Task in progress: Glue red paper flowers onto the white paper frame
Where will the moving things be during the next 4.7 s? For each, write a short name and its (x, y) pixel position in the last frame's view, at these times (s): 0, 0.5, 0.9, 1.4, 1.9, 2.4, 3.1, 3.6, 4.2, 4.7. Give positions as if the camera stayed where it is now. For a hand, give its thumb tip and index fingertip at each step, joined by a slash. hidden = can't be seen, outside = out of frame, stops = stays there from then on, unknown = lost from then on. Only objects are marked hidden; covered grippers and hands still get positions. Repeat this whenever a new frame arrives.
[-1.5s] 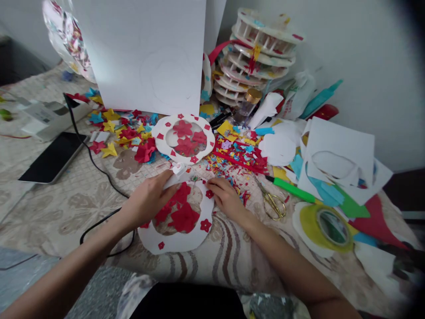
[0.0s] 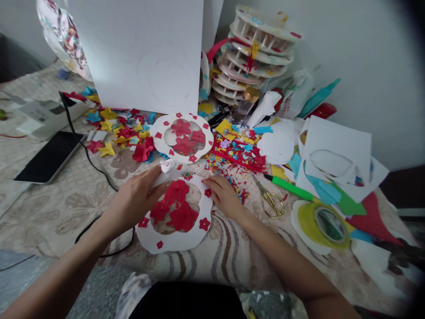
white hot glue gun: (171, 171) (165, 171) (160, 171) (152, 172) (107, 175) (140, 179) (181, 185) (187, 185) stops
left hand: (167, 185)/(163, 182) (162, 186)/(157, 185) (159, 186)/(152, 185) (152, 188)/(143, 189) (117, 192)/(117, 189) unknown

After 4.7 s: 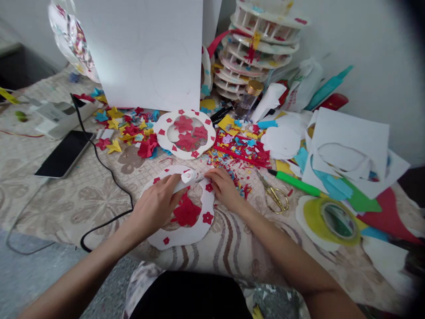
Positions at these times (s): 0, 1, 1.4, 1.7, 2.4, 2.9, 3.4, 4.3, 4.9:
white hot glue gun: (190, 178) (182, 178) (161, 171) (138, 166) (103, 177) (103, 170) (100, 173) stops
left hand: (181, 191)/(179, 191) (174, 191)/(168, 194) (161, 185)/(151, 188) (146, 183)/(141, 176) (116, 187)/(116, 183) (113, 181)/(104, 179) (108, 188)/(85, 175) (119, 211)/(101, 200) (125, 210)/(111, 199)
right hand: (213, 181)/(203, 178) (213, 182)/(202, 178) (212, 184)/(201, 181) (213, 187)/(201, 181) (220, 183)/(210, 174) (214, 184)/(208, 184) (226, 173)/(220, 173) (215, 177)/(210, 177) (210, 183)/(199, 179)

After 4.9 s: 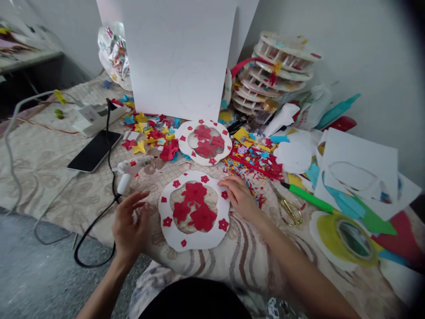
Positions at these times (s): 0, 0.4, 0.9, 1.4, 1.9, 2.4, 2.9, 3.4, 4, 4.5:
left hand: (150, 207)/(139, 195) (151, 206)/(146, 195) (164, 194)/(172, 186) (174, 184)/(186, 180) (174, 184)/(176, 179) (234, 190)/(232, 191) (233, 188)/(234, 191) (240, 185)/(238, 186) (229, 182)/(230, 187) (162, 194)/(160, 186)
right hand: (229, 189)/(219, 185) (233, 187)/(229, 181) (250, 187)/(249, 197) (243, 191)/(238, 191) (260, 183)/(242, 192) (263, 191)/(233, 184) (261, 195)/(236, 184) (264, 189)/(238, 181) (254, 188)/(250, 187) (243, 199)/(238, 201)

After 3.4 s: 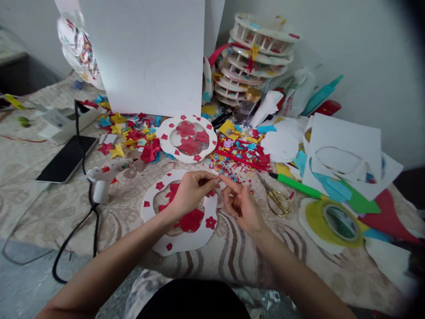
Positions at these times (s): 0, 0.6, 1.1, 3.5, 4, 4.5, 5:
left hand: (221, 182)/(221, 183) (211, 179)/(213, 184) (139, 199)/(139, 190) unknown
right hand: (246, 184)/(220, 177) (237, 183)/(234, 181) (227, 195)/(224, 197) (268, 177)/(266, 189) (263, 178)/(262, 188) (252, 186)/(249, 192) (214, 224)/(212, 204)

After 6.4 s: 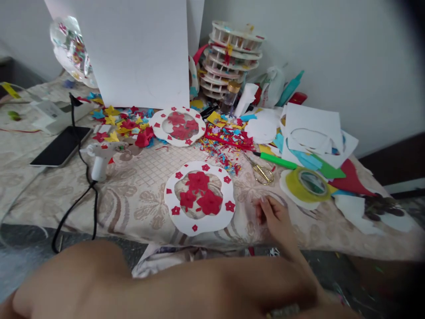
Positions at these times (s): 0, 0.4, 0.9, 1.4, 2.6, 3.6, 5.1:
yellow tape roll: (308, 185) (308, 185) (308, 185) (308, 185) (308, 185) (319, 180) (254, 171)
right hand: (263, 198)/(259, 208) (239, 160)/(233, 159) (229, 152)/(224, 149) (234, 155)/(230, 150) (254, 150)/(251, 148) (326, 179)/(330, 182) (257, 179)/(262, 173)

